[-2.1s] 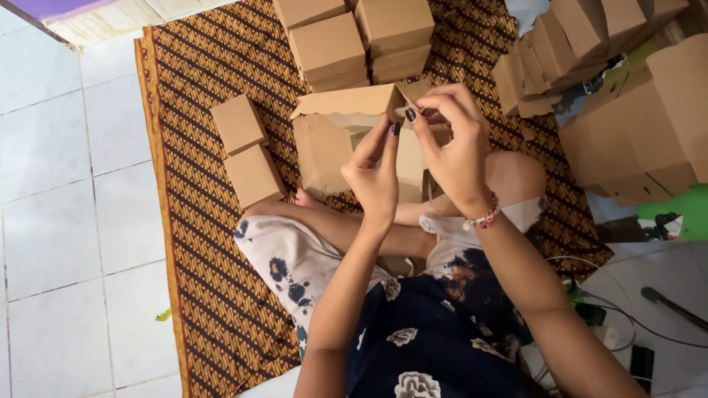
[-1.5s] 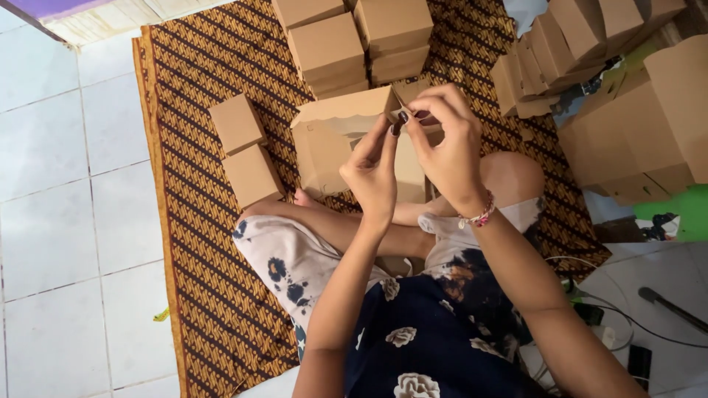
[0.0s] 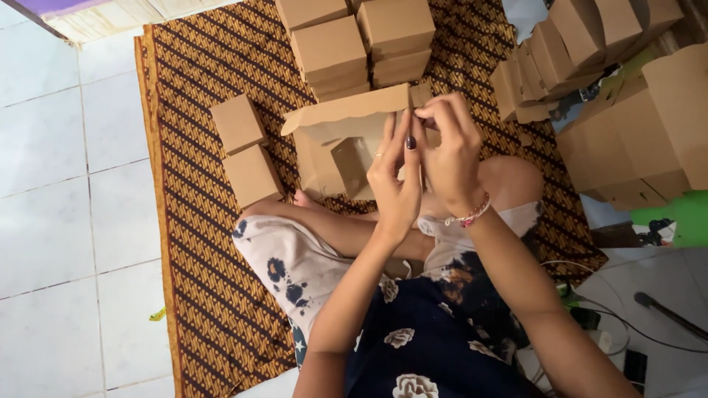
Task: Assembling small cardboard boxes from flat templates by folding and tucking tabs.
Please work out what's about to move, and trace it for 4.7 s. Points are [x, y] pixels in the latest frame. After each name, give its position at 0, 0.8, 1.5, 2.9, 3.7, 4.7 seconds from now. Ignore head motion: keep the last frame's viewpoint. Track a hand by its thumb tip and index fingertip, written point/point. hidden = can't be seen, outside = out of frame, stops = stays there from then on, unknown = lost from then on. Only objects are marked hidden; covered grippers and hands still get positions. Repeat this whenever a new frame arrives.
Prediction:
brown cardboard box with scalloped lid: [354, 142] [424, 109] [429, 104] [415, 162] [415, 168] [402, 147]
left hand: [409, 142]/[404, 112] [362, 156]/[327, 136] [346, 152]/[344, 113] [369, 142]/[377, 125] [377, 142]/[383, 118] [386, 147]/[369, 109]
right hand: [415, 110]/[419, 112] [522, 81]/[540, 76] [531, 95]/[555, 90] [436, 116]/[418, 106] [399, 135]/[403, 125] [423, 121]/[426, 122]

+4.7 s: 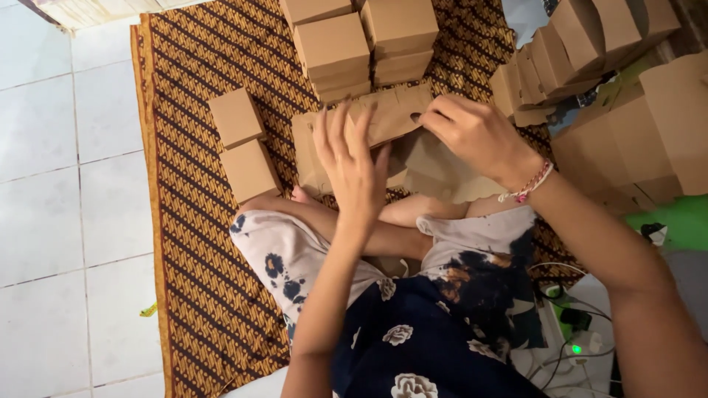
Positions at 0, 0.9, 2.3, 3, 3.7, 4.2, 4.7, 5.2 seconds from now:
brown cardboard box with scalloped lid: [404, 144] [395, 139] [397, 141] [390, 136] [380, 124] [383, 130] [365, 131] [361, 131]
left hand: [387, 144]/[373, 104] [401, 148]/[401, 132] [396, 140]/[399, 131] [399, 145]/[385, 122] [405, 136]/[391, 125] [396, 132]/[399, 133] [369, 127]/[370, 124] [359, 133]/[352, 126]
right hand: [426, 118]/[428, 119] [419, 120]/[426, 122] [415, 121]/[420, 122] [414, 126]/[417, 126] [417, 122]/[421, 122] [419, 120]/[417, 120] [434, 122]/[431, 118] [434, 143]/[438, 132]

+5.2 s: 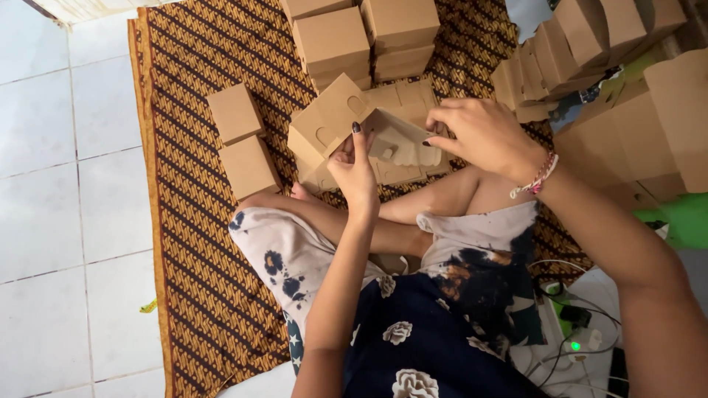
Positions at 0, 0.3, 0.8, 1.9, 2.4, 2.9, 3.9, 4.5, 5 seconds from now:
brown cardboard box with scalloped lid: [360, 128] [362, 129] [370, 139] [389, 155] [374, 156] [368, 158] [367, 157] stops
left hand: [357, 130]/[351, 123] [356, 131]/[349, 124] [355, 134]/[351, 131] [416, 157]/[419, 156] [408, 141]/[417, 146] [401, 135]/[410, 122] [405, 136]/[414, 125] [398, 136]/[403, 126] [396, 137]/[403, 127]
right hand: [434, 139]/[438, 128] [436, 132]/[443, 131] [428, 129]/[432, 131] [422, 123]/[426, 122] [419, 107]/[422, 106] [421, 105]/[425, 109] [426, 104]/[428, 108] [415, 102]/[418, 108] [412, 106]/[416, 112]

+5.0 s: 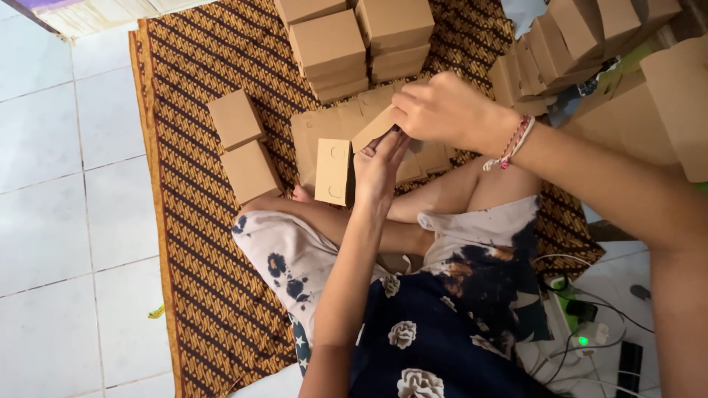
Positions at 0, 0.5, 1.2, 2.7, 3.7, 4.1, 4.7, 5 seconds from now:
brown cardboard box with scalloped lid: [361, 153] [357, 144] [358, 127] [421, 93] [383, 122] [387, 121] [389, 119] [385, 126]
left hand: [393, 136]/[399, 126] [385, 123]/[392, 127] [354, 129]/[358, 121] [299, 156]/[303, 138] [327, 179]/[345, 170] [349, 173]/[358, 163] [357, 175]/[360, 164] [354, 167]/[360, 165]
right hand: [407, 104]/[411, 110] [403, 115]/[413, 126] [478, 64]/[482, 24] [497, 75]/[503, 30] [460, 103]/[455, 83] [467, 114]/[461, 74] [470, 113]/[468, 69] [467, 117]/[452, 77]

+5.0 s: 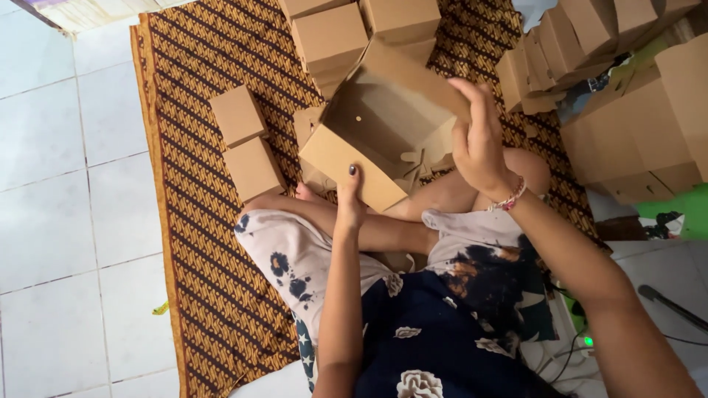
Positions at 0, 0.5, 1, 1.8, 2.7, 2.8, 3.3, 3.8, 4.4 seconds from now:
brown cardboard box with scalloped lid: [383, 126] [367, 134] [367, 139] [377, 130] [369, 135] [369, 135] [368, 135] [384, 139] [385, 141]
left hand: [352, 167]/[358, 165] [342, 141]/[361, 142] [353, 143]/[372, 144] [357, 141]/[378, 142] [358, 137]/[375, 142] [354, 135]/[374, 142] [351, 136]/[375, 145] [365, 138]/[386, 141] [368, 138]/[389, 140]
right hand: [466, 117]/[449, 76] [430, 141]/[413, 104] [430, 134]/[410, 98] [441, 113]/[420, 82] [433, 127]/[403, 103] [428, 130]/[402, 105] [418, 138]/[398, 112] [428, 148]/[418, 118] [426, 147]/[415, 117]

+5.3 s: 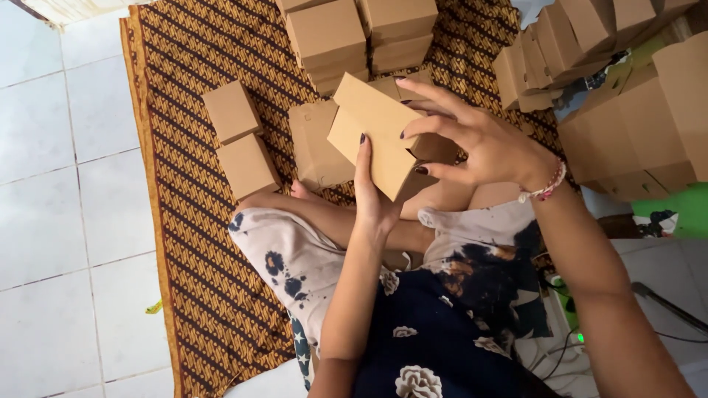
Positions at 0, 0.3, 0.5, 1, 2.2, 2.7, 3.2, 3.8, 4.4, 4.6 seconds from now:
brown cardboard box with scalloped lid: [382, 135] [384, 134] [385, 130] [385, 132] [373, 138] [368, 137] [373, 134] [376, 131] [397, 115] [422, 59]
left hand: [361, 132]/[383, 136] [361, 134]/[388, 139] [363, 133]/[381, 138] [363, 131]/[380, 137] [358, 134]/[380, 135] [327, 151]/[363, 132] [305, 153]/[335, 130] [330, 145]/[315, 117] [364, 165]/[338, 133] [398, 197]/[379, 168]
right hand: [420, 167]/[400, 135] [429, 160]/[401, 155] [435, 159]/[418, 146] [431, 166]/[418, 146] [430, 157]/[391, 134] [418, 170]/[372, 149] [400, 178]/[387, 160] [424, 160]/[423, 144] [444, 128]/[448, 121] [461, 72]/[469, 72]

